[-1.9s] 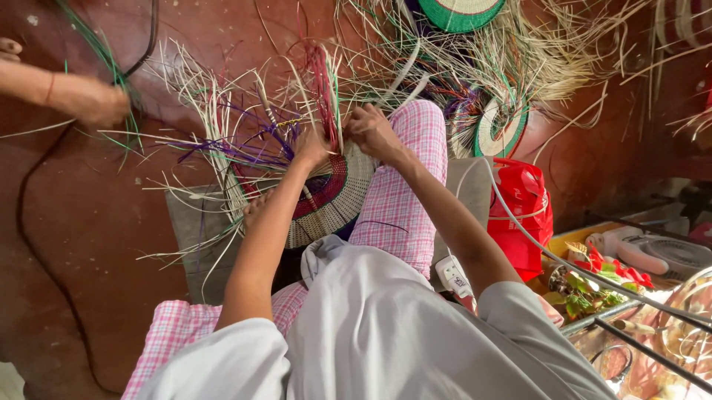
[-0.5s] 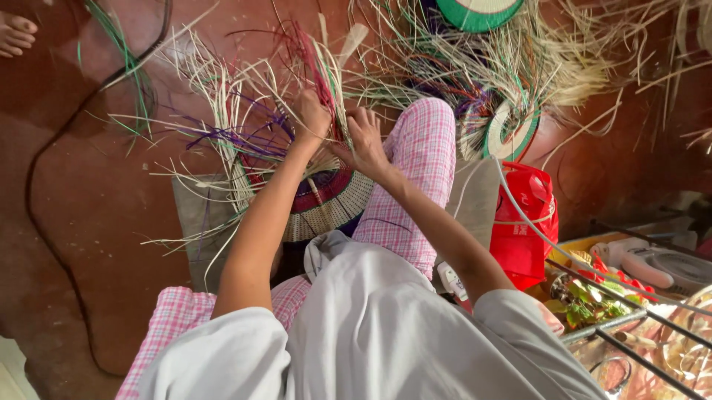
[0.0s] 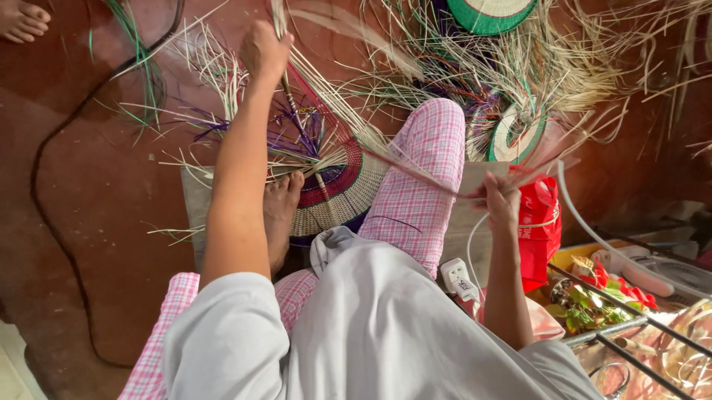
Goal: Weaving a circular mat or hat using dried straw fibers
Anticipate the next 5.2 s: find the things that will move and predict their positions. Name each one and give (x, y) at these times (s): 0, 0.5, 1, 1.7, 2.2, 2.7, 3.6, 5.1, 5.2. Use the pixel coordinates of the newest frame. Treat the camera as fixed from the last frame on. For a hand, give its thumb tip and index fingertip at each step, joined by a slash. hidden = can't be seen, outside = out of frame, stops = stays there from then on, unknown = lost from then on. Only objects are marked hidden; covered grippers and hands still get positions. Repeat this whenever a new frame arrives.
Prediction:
left hand: (288, 36)/(279, 37) (340, 80)/(346, 69) (360, 134)/(360, 122) (359, 124)/(356, 125) (371, 122)/(368, 121) (367, 110)/(365, 118) (366, 113)/(361, 114) (346, 154)/(341, 155) (306, 169)/(301, 169)
right hand: (483, 178)/(479, 185) (469, 187)/(461, 179) (384, 132)/(373, 124) (371, 117)/(369, 117) (407, 82)/(409, 96) (398, 117)/(391, 120) (401, 112)/(401, 104) (362, 126)/(357, 117) (343, 131)/(338, 125)

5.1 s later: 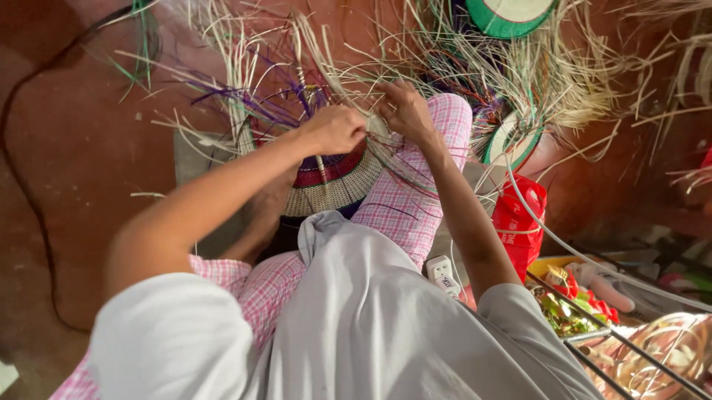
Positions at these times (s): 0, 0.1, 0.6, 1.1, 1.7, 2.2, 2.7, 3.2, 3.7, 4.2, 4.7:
left hand: (353, 136)/(348, 136) (309, 147)/(304, 146) (265, 113)/(250, 93) (336, 138)/(329, 140) (295, 169)/(292, 169) (219, 189)/(213, 184) (312, 159)/(306, 151) (365, 101)/(352, 113) (338, 33)/(337, 43) (329, 41)/(330, 40) (346, 123)/(343, 118)
right hand: (373, 109)/(370, 99) (354, 112)/(350, 104) (344, 122)/(339, 122) (348, 120)/(344, 115) (334, 132)/(325, 127) (326, 160)/(311, 148) (340, 115)/(342, 114) (367, 87)/(367, 90) (367, 108)/(364, 107) (376, 126)/(365, 98) (361, 108)/(363, 97)

